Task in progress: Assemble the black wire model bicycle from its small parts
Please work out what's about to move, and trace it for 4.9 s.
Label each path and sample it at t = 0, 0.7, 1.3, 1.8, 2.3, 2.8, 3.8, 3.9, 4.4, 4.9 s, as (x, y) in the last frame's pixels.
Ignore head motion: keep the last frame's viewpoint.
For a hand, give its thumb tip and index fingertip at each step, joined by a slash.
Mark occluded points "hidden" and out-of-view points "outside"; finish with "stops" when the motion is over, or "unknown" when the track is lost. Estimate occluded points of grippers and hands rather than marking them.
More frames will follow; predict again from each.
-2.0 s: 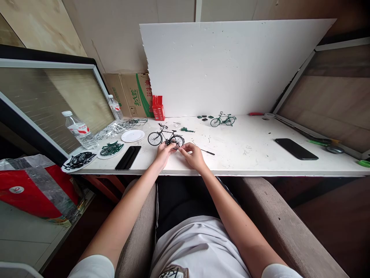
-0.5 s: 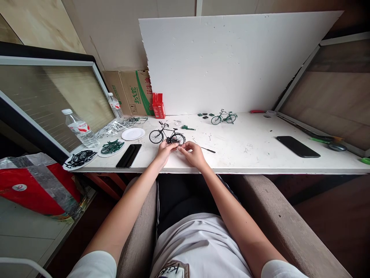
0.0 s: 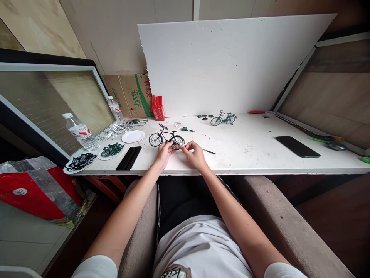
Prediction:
right hand: (181, 146)/(186, 150) (182, 145)/(187, 149) (180, 147)/(185, 152) (180, 148)/(185, 153) (180, 148)/(185, 153) (180, 148)/(185, 153) (183, 144)/(186, 148) (191, 138)/(191, 140) (196, 142)/(196, 144) (195, 137)/(195, 138)

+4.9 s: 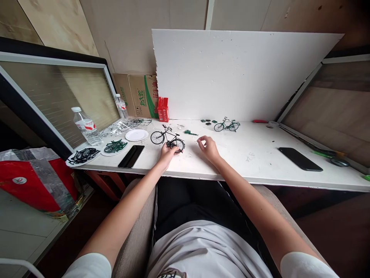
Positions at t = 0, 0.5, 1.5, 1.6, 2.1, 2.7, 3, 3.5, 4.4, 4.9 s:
right hand: (198, 141)/(198, 142) (200, 140)/(200, 138) (192, 151)/(188, 151) (191, 151)/(188, 150) (191, 148)/(190, 149) (191, 148)/(190, 149) (190, 149)/(190, 147) (190, 150)/(190, 150) stops

